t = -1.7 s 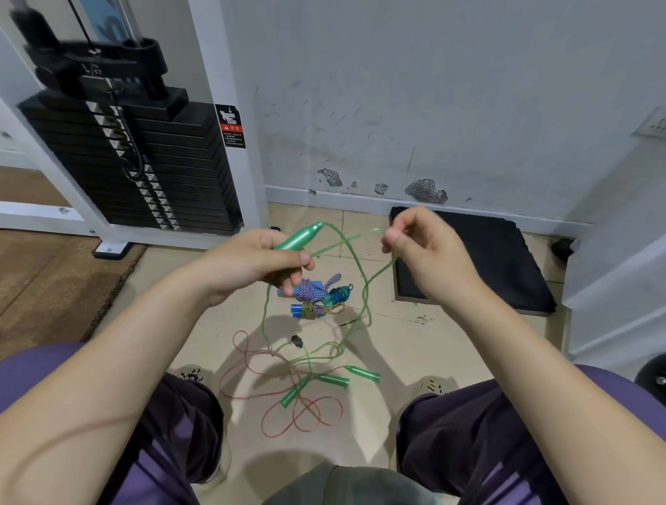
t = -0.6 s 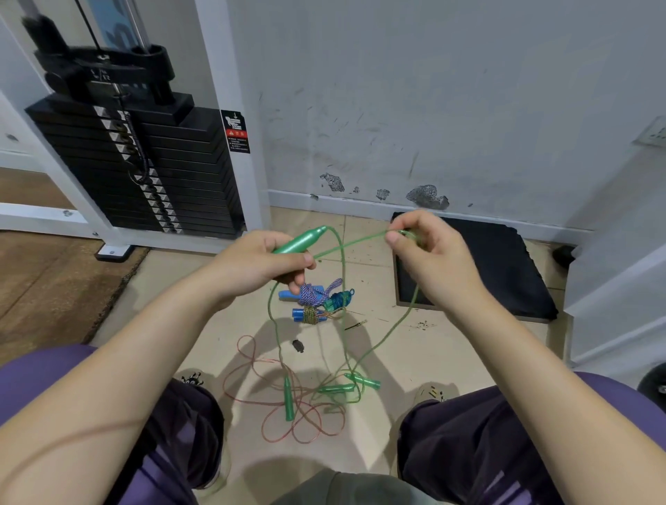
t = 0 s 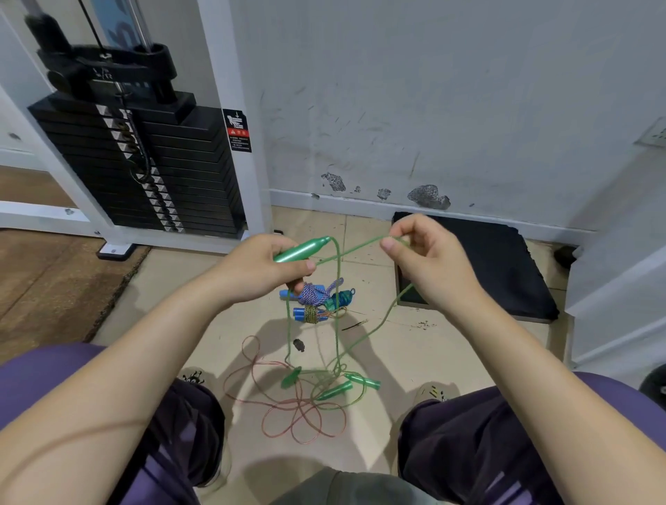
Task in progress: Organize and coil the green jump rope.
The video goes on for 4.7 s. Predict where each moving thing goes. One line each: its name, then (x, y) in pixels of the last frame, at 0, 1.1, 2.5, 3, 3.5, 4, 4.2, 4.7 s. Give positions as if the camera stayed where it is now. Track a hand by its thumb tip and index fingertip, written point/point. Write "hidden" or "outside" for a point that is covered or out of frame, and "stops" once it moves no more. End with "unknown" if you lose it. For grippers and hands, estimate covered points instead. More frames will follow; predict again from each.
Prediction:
green jump rope: (307, 249) (313, 241) (312, 252) (322, 267) (329, 276) (332, 256) (291, 204) (290, 212)
left hand: (316, 265)/(309, 275) (323, 262)/(319, 272) (330, 261)/(333, 267) (341, 287)/(337, 284) (347, 288)/(348, 286) (334, 271)/(329, 286) (293, 214)/(301, 231) (293, 222)/(295, 235)
right hand: (382, 241)/(391, 242) (365, 255)/(381, 242) (388, 237)/(392, 237) (361, 262)/(369, 258) (353, 259)/(349, 257) (369, 242)/(370, 245) (388, 239)/(399, 236) (371, 242)/(365, 246)

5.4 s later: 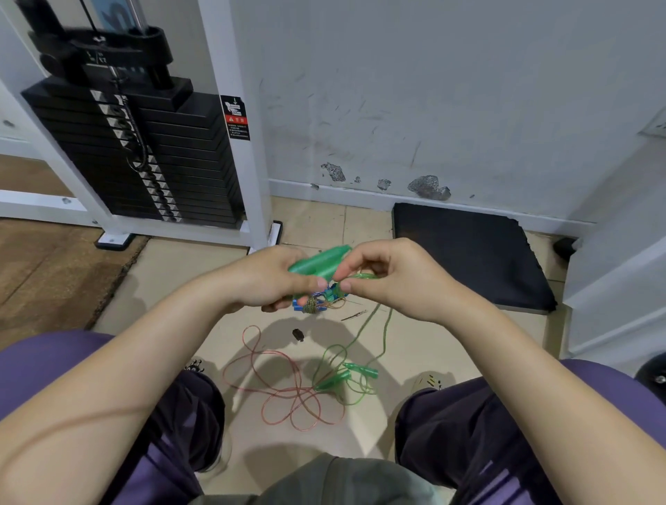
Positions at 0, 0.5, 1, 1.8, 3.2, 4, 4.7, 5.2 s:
green jump rope: (321, 264) (354, 309) (345, 265) (339, 219) (330, 249) (358, 287) (346, 264) (331, 214)
left hand: (326, 284)/(313, 287) (356, 296)/(336, 317) (338, 265)/(339, 270) (324, 224)/(325, 245) (323, 250)/(309, 262) (351, 289)/(333, 296) (339, 264)/(329, 273) (316, 213)/(321, 238)
right hand: (340, 286)/(337, 279) (335, 284)/(344, 276) (344, 273)/(338, 250) (354, 261)/(349, 234) (353, 235)/(356, 252) (352, 241)/(363, 268) (350, 238)/(350, 261) (342, 252)/(330, 260)

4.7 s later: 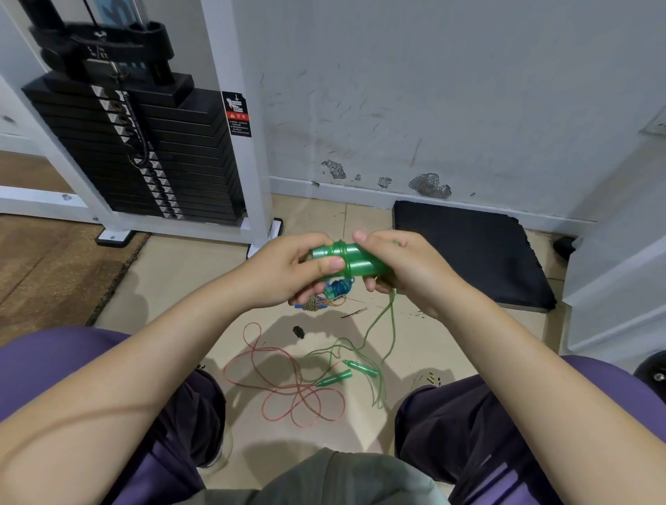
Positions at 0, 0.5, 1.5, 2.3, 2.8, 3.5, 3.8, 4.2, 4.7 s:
green jump rope: (348, 260) (333, 210) (356, 268) (349, 285) (354, 281) (335, 217) (324, 224) (354, 282) (345, 289)
left hand: (341, 261)/(331, 270) (318, 210)/(323, 235) (347, 264)/(328, 280) (343, 279)/(335, 297) (354, 274)/(335, 293) (327, 211)/(332, 234) (314, 213)/(307, 242) (355, 274)/(336, 292) (347, 286)/(329, 299)
right hand: (352, 234)/(352, 258) (344, 249)/(332, 256) (360, 236)/(366, 251) (338, 250)/(343, 260) (342, 249)/(350, 248) (344, 248)/(332, 243) (331, 261)/(339, 278) (350, 247)/(359, 261) (336, 256)/(346, 270)

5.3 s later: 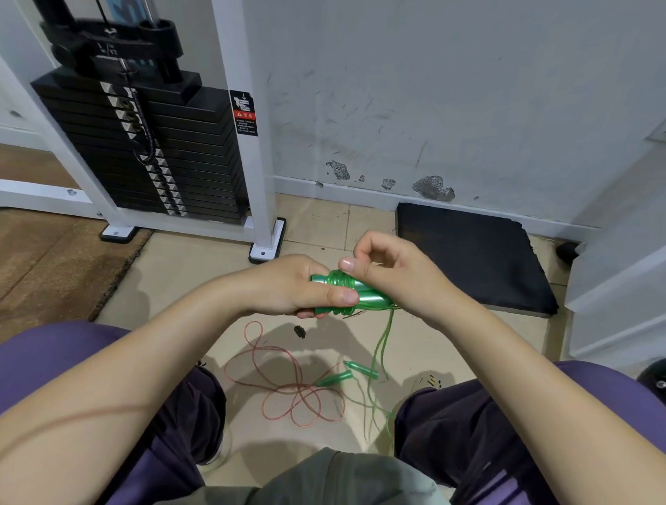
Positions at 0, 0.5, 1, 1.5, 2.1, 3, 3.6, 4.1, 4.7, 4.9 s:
green jump rope: (350, 289) (348, 288) (349, 275) (315, 218) (345, 301) (304, 197) (346, 293) (344, 287) (315, 203) (314, 218)
left hand: (361, 295)/(325, 312) (365, 291)/(327, 314) (360, 291)/(337, 308) (328, 220)/(312, 255) (356, 312)/(321, 327) (307, 189)/(304, 235) (351, 310)/(310, 315) (351, 304)/(318, 311) (321, 202)/(312, 242) (323, 216)/(308, 254)
right hand: (339, 262)/(361, 268) (337, 263)/(365, 274) (359, 242)/(351, 262) (349, 252)/(354, 266) (342, 287)/(365, 263) (352, 249)/(346, 266) (347, 262)/(350, 270) (340, 260)/(348, 265) (342, 259)/(327, 259) (344, 259)/(348, 265)

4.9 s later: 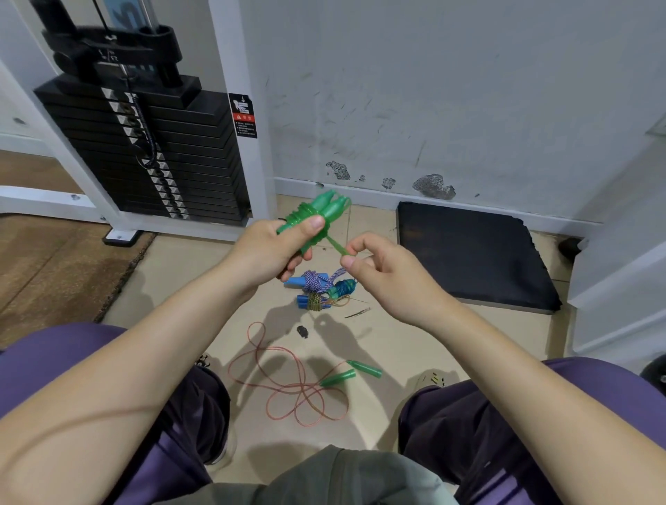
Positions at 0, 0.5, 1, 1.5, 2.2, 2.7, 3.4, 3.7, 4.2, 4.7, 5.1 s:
green jump rope: (313, 218) (352, 297) (349, 295) (349, 268) (308, 206) (353, 282) (344, 296) (345, 287) (337, 247) (322, 249) (299, 225)
left hand: (322, 215)/(308, 253) (358, 311)/(321, 320) (356, 308)/(320, 318) (355, 275)/(332, 300) (310, 200)/(300, 241) (361, 296)/(323, 310) (371, 289)/(358, 309) (360, 295)/(350, 300) (343, 241)/(347, 252) (328, 228)/(337, 229) (320, 218)/(309, 219)
right hand: (344, 258)/(348, 263) (345, 267)/(358, 273) (343, 271)/(349, 267) (353, 245)/(343, 252) (360, 247)/(360, 271) (374, 235)/(376, 247) (343, 251)/(348, 262) (345, 249)/(353, 266) (362, 235)/(358, 245) (357, 253)/(355, 272) (365, 237)/(363, 239)

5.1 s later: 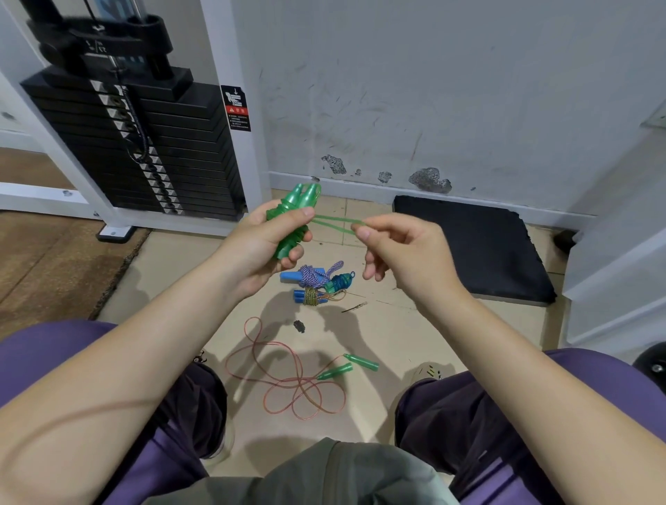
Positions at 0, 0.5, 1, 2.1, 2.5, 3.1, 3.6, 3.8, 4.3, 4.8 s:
green jump rope: (292, 219) (308, 231) (322, 239) (324, 242) (324, 244) (325, 244) (324, 255) (320, 259) (325, 255) (317, 262)
left hand: (314, 211)/(303, 212) (325, 220)/(319, 223) (338, 228)/(335, 233) (339, 228)/(342, 236) (341, 228)/(344, 236) (339, 228)/(340, 237) (344, 250)/(336, 252) (344, 254)/(335, 256) (343, 250)/(336, 249) (337, 259)/(328, 258)
right hand: (360, 230)/(358, 232) (361, 229)/(357, 219) (364, 223)/(394, 208) (355, 233)/(360, 211) (359, 226)/(361, 218) (353, 225)/(362, 218) (353, 247)/(350, 227) (353, 240)/(364, 236) (386, 215)/(393, 217) (349, 254)/(356, 244)

